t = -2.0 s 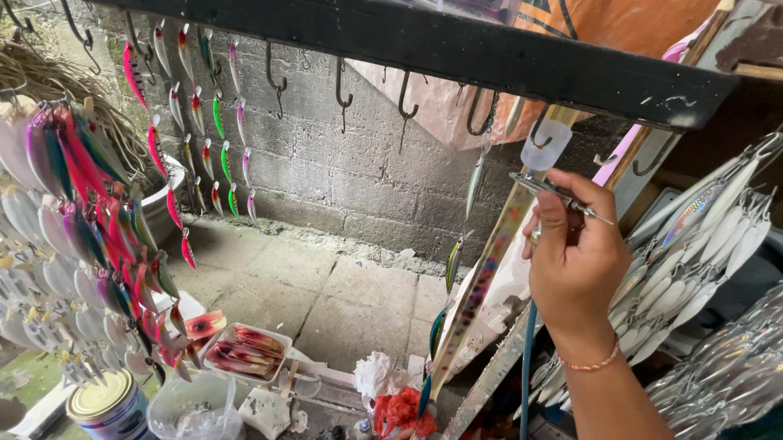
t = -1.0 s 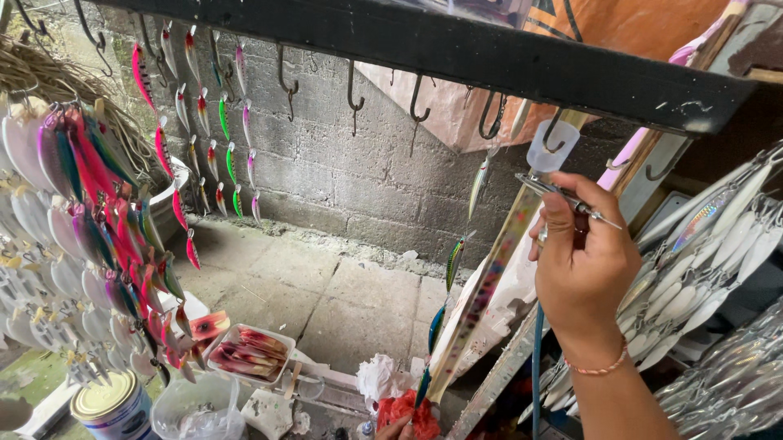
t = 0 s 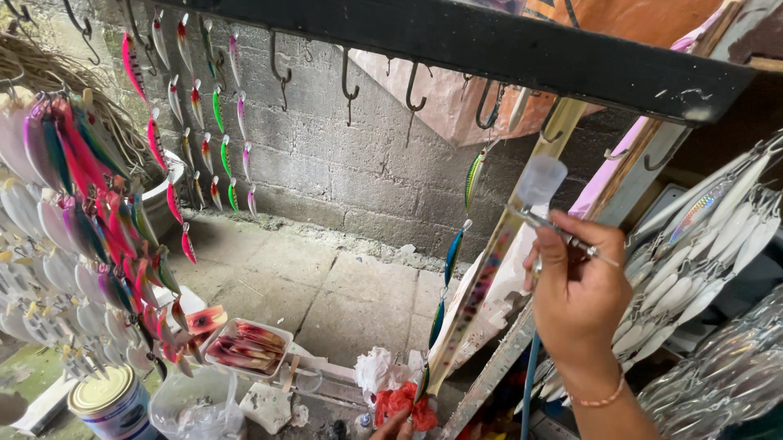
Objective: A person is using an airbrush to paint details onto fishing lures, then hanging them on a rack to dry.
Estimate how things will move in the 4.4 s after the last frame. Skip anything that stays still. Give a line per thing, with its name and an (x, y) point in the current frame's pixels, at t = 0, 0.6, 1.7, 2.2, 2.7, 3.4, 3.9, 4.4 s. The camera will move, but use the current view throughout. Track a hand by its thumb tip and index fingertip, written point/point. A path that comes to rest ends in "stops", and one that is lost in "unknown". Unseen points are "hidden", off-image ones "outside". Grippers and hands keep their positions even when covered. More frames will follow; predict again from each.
silver airbrush with clear cup: (557, 231) (560, 211) (576, 189) (554, 219) (535, 250) (555, 170) (557, 208) (557, 223)
right hand: (544, 237)/(557, 225) (554, 222)/(564, 210) (571, 193)/(574, 177) (546, 226)/(558, 215) (528, 255)/(528, 237) (548, 171)/(549, 158) (551, 214)/(570, 175) (552, 231)/(563, 220)

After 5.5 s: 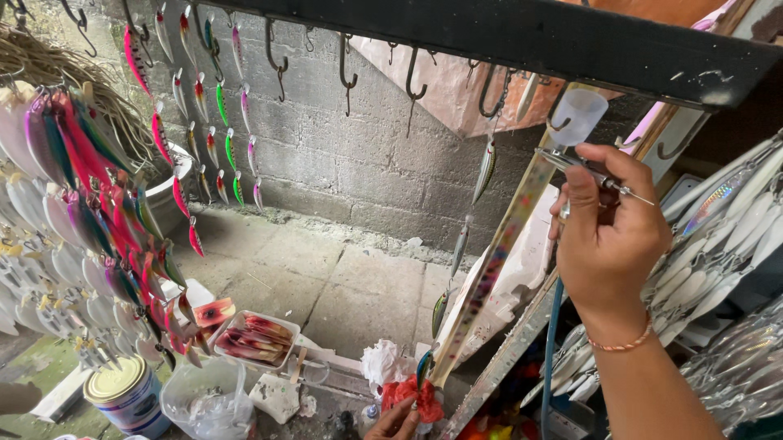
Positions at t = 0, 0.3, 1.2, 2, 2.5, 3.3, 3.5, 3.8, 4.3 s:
silver airbrush with clear cup: (581, 169) (552, 238) (574, 198) (588, 170) (575, 207) (556, 252) (523, 310) (543, 297) (528, 320)
left hand: (418, 411)/(411, 394) (416, 410)/(409, 394) (419, 411)/(414, 396) (423, 413)/(416, 399) (414, 412)/(410, 397) (417, 413)/(410, 401) (418, 413)/(410, 404) (421, 419)/(421, 408) (422, 422)/(425, 412)
right hand: (578, 171)/(580, 156) (545, 249)/(549, 228) (566, 204)/(580, 190) (585, 174)/(593, 163) (568, 214)/(574, 193) (550, 260)/(555, 243) (514, 328)/(526, 295) (533, 312)/(545, 295) (518, 336)/(532, 319)

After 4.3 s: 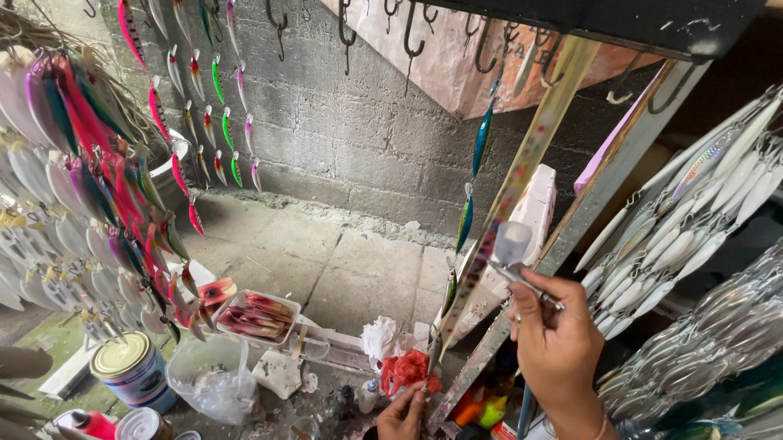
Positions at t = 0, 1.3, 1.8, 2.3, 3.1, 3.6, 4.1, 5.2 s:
silver airbrush with clear cup: (524, 281) (535, 227) (527, 276) (522, 295) (533, 269) (521, 291) (527, 286) (546, 222)
right hand: (514, 297)/(528, 281) (524, 227)/(536, 218) (524, 281)/(525, 265) (518, 304)/(522, 284) (530, 284)/(542, 273) (517, 300)/(519, 282) (519, 297)/(530, 280) (538, 225)/(543, 210)

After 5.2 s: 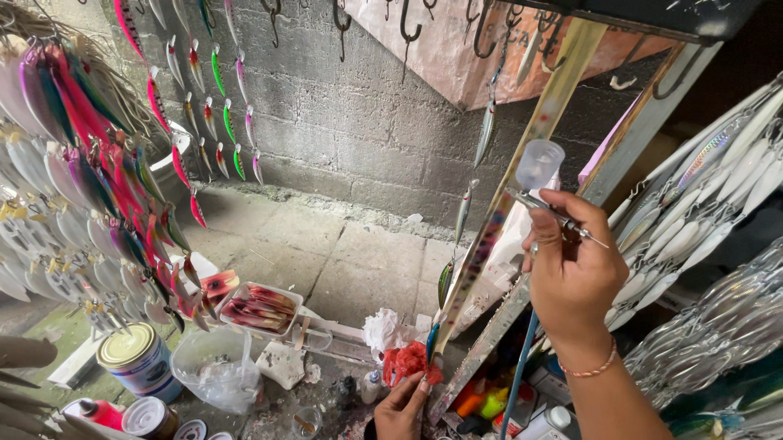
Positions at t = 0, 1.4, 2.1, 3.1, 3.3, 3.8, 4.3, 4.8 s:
silver airbrush with clear cup: (547, 213) (524, 280) (520, 282) (533, 263) (517, 281) (519, 282) (534, 255) (544, 221)
right hand: (539, 216)/(545, 201) (515, 293)/(523, 270) (512, 295)/(523, 278) (523, 274)/(538, 264) (510, 293)/(517, 275) (511, 295)/(522, 276) (524, 264)/(538, 256) (538, 225)/(543, 211)

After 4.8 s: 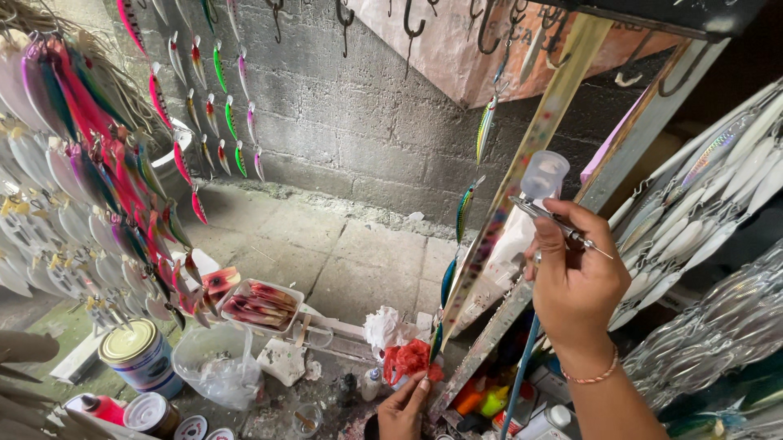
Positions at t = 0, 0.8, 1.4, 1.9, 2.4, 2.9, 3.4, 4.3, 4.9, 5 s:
silver airbrush with clear cup: (548, 219) (529, 280) (533, 264) (521, 334) (518, 381) (519, 380) (533, 344) (517, 380) (512, 379) (528, 365)
left hand: (428, 381)/(424, 372) (427, 385)/(420, 370) (428, 382)/(419, 371) (427, 398)/(425, 386) (434, 416)/(432, 401) (436, 416)/(434, 400) (440, 419)/(436, 402) stops
right hand: (542, 223)/(547, 210) (522, 290)/(534, 279) (524, 273)/(533, 260) (521, 346)/(524, 314) (514, 394)/(520, 373) (512, 394)/(517, 371) (527, 358)/(538, 341) (511, 392)/(518, 373) (509, 392)/(510, 367) (517, 375)/(528, 360)

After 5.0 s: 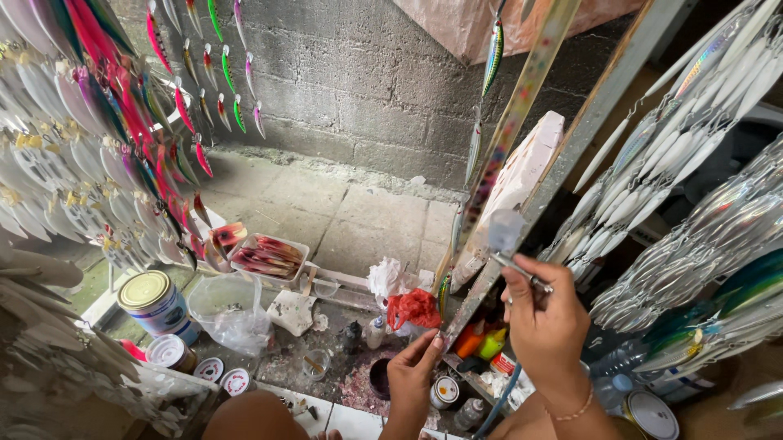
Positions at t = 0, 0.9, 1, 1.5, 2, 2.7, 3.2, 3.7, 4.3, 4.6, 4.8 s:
silver airbrush with clear cup: (519, 270) (518, 274) (504, 284) (512, 282) (522, 249) (521, 270) (526, 241) (522, 254) (518, 253) (508, 222) (503, 218)
right hand: (508, 279)/(519, 266) (507, 285)/(519, 271) (499, 295)/(500, 274) (503, 294)/(516, 280) (516, 258)/(525, 245) (510, 281)/(524, 268) (520, 248)/(524, 234) (514, 263)/(528, 252) (510, 263)/(523, 254) (502, 227)/(513, 217) (498, 224)/(501, 211)

